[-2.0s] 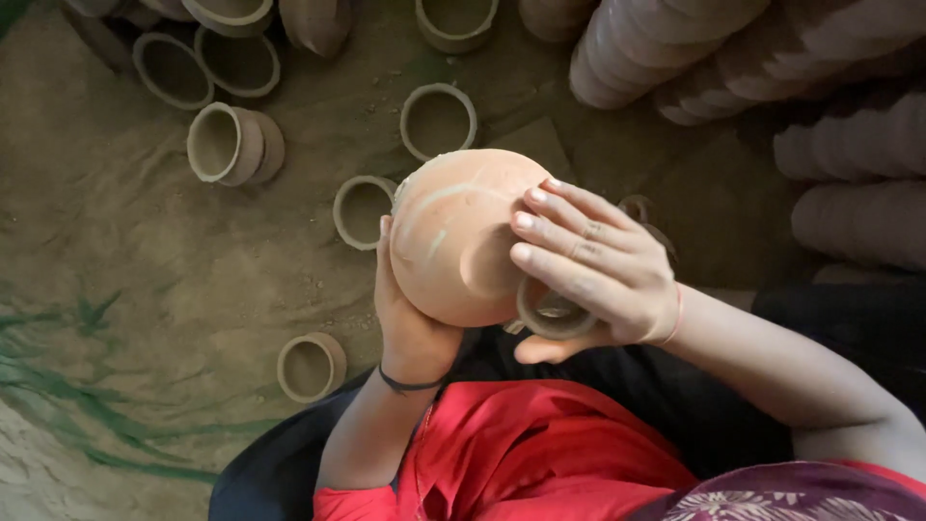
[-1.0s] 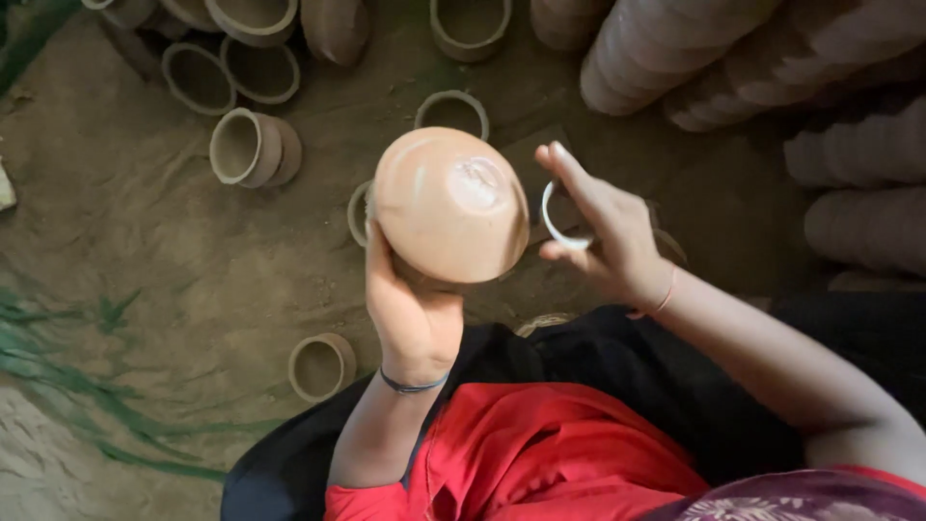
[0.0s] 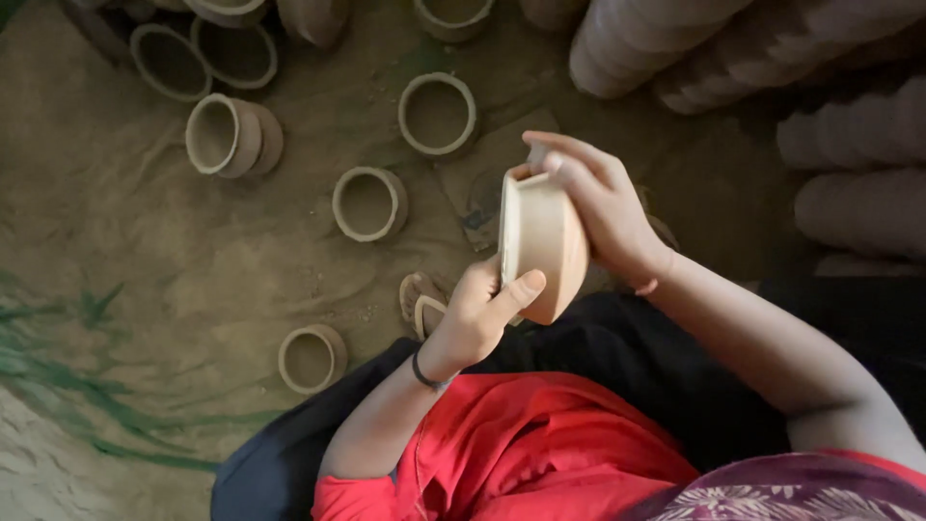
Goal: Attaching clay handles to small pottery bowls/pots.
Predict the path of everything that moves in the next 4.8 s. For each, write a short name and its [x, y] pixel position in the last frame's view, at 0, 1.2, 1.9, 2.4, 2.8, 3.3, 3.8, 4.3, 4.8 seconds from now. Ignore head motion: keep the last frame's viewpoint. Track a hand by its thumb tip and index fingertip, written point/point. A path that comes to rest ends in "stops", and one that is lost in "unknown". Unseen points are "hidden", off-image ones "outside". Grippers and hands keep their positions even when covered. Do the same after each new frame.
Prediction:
small clay pot: [543, 246] [545, 259] [521, 258] [525, 250] [507, 269] [497, 272] [509, 279] [506, 287] [527, 294]
small ring-shaped scraping tool: [544, 156] [581, 155] [541, 299] [541, 300] [583, 264] [575, 298] [580, 259] [559, 290] [598, 281]
left hand: [537, 279]/[555, 274] [502, 303]/[535, 287] [446, 297]/[526, 311] [497, 287]/[521, 308] [552, 341]/[537, 282] [557, 348]/[541, 299] [564, 344]/[542, 313] [575, 355]/[557, 316] [584, 372]/[562, 333]
right hand: [557, 159]/[529, 147] [571, 166]/[555, 139] [521, 332]/[521, 248] [518, 330]/[505, 260] [570, 321]/[538, 228] [547, 343]/[541, 257] [568, 315]/[535, 235] [543, 357]/[514, 280] [592, 334]/[555, 259]

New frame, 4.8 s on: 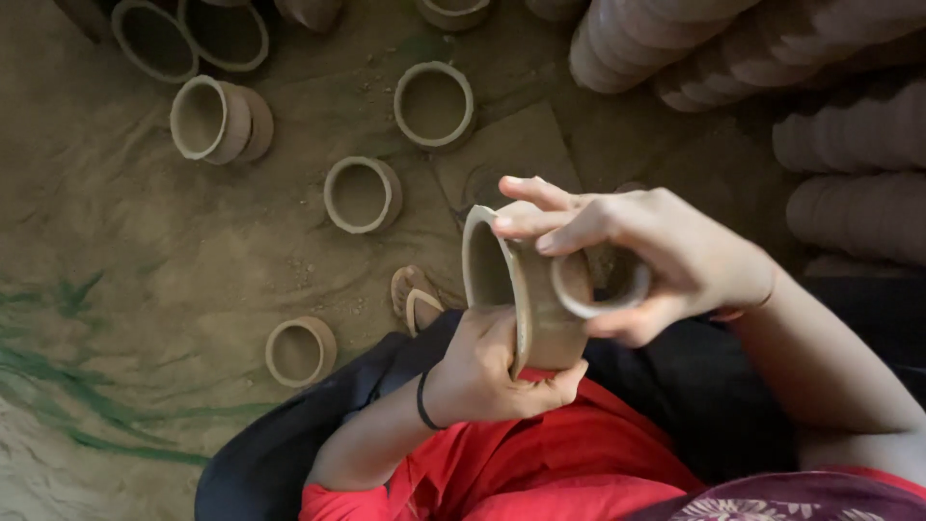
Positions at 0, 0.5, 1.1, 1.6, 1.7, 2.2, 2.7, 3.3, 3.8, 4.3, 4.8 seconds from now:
small clay pot: [524, 289] [527, 289] [515, 282] [519, 275] [527, 282] [539, 287] [516, 246] [543, 272] [512, 258] [533, 270] [493, 238]
small ring-shaped scraping tool: [599, 278] [605, 273] [573, 283] [550, 257] [553, 234] [557, 201] [559, 330] [549, 177] [532, 266] [538, 187] [521, 286]
left hand: [582, 370]/[560, 330] [578, 366]/[561, 335] [570, 359]/[554, 318] [561, 350]/[555, 278] [567, 357]/[558, 299] [566, 371]/[562, 303] [438, 243]/[525, 231] [552, 332]/[550, 323] [434, 239]/[525, 234] [549, 313]/[554, 297] [463, 230]/[503, 225]
right hand: [593, 334]/[554, 255] [595, 332]/[561, 257] [560, 349]/[530, 259] [518, 306]/[522, 217] [519, 278]/[532, 194] [526, 227]/[530, 168] [540, 391]/[531, 289] [561, 174]/[526, 168] [500, 292]/[502, 216] [534, 193]/[518, 181] [511, 301]/[511, 237]

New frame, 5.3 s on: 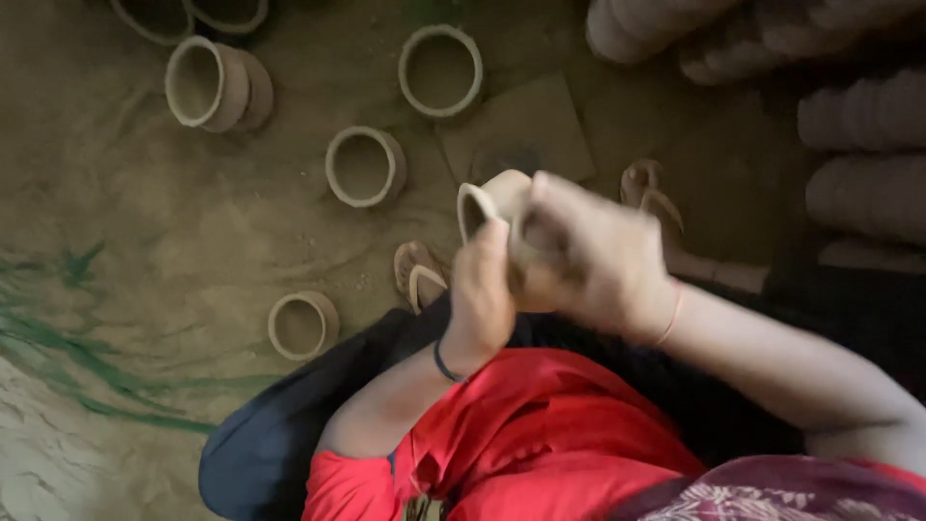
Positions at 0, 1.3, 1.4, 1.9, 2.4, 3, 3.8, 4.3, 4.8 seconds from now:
small clay pot: [501, 217] [504, 219] [515, 235] [559, 290] [528, 236] [524, 256] [499, 226] [565, 297] [537, 265]
small ring-shaped scraping tool: [547, 239] [542, 274] [531, 315] [542, 277] [552, 238] [573, 233] [564, 283] [569, 179] [636, 213]
left hand: [475, 226]/[524, 233] [494, 238]/[514, 258] [465, 202]/[511, 207] [581, 356]/[577, 315] [502, 232]/[546, 222] [615, 369]/[586, 251] [568, 288]/[546, 238] [608, 383]/[626, 355] [590, 342]/[581, 323]
right hand: [516, 263]/[536, 201] [521, 287]/[544, 204] [522, 324]/[525, 265] [549, 201]/[527, 210] [554, 248]/[557, 175] [556, 252]/[571, 169] [547, 303]/[551, 226] [567, 183]/[540, 181] [623, 236]/[587, 163]

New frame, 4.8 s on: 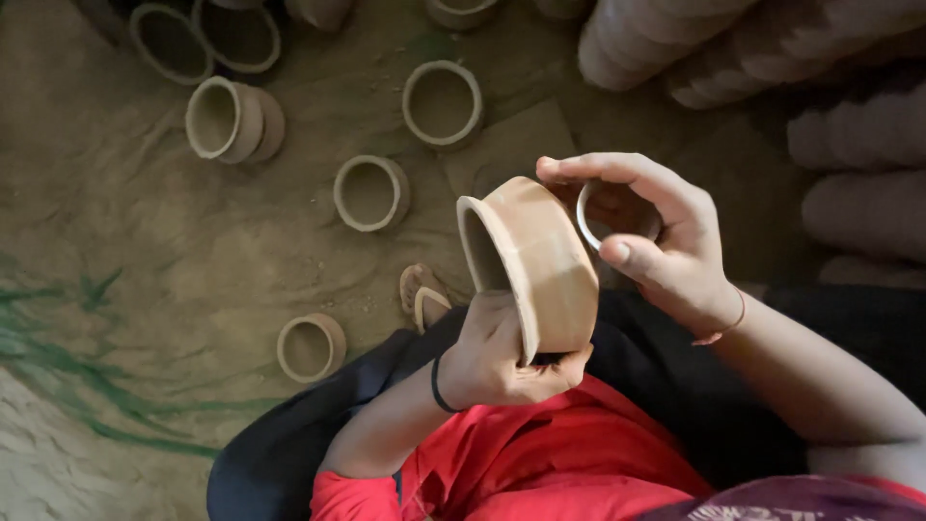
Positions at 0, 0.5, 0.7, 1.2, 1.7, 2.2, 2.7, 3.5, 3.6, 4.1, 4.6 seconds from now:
small clay pot: [530, 269] [519, 271] [524, 273] [521, 278] [509, 252] [501, 249] [527, 256] [496, 251] [488, 249] [504, 255] [538, 269]
small ring-shaped scraping tool: [619, 214] [623, 254] [631, 255] [610, 270] [594, 285] [554, 268] [552, 308] [555, 301] [554, 299] [541, 263] [568, 221]
left hand: [583, 342]/[572, 323] [572, 334]/[570, 314] [572, 337]/[571, 317] [578, 347]/[576, 327] [566, 332]/[557, 289] [570, 330]/[559, 262] [494, 279]/[573, 258] [439, 258]/[524, 211] [444, 276]/[523, 206] [460, 290]/[544, 221] [461, 293]/[559, 262]
right hand: [607, 235]/[572, 169] [623, 299]/[565, 202] [618, 304]/[572, 212] [589, 309]/[554, 242] [567, 327]/[564, 241] [528, 320]/[526, 240] [517, 377]/[530, 256] [524, 340]/[519, 266] [522, 324]/[517, 267] [505, 286]/[512, 211] [536, 242]/[544, 184]

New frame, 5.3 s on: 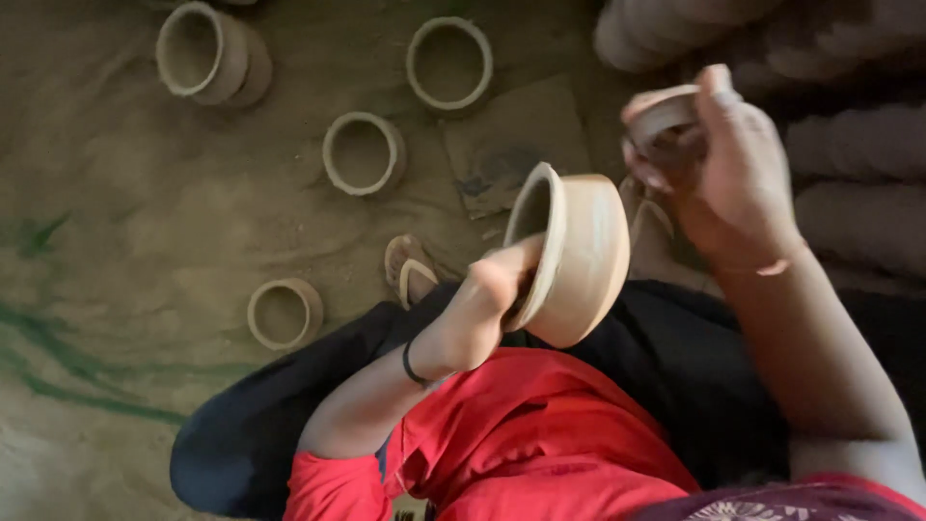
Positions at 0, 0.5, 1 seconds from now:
small clay pot: [567, 256] [503, 223] [496, 220]
small ring-shaped scraping tool: [671, 127] [575, 288] [559, 260]
left hand: [486, 287]/[579, 248] [465, 207]/[500, 199] [477, 288]/[533, 187]
right hand: [696, 79]/[639, 133] [550, 300]/[546, 229] [522, 290]/[534, 235]

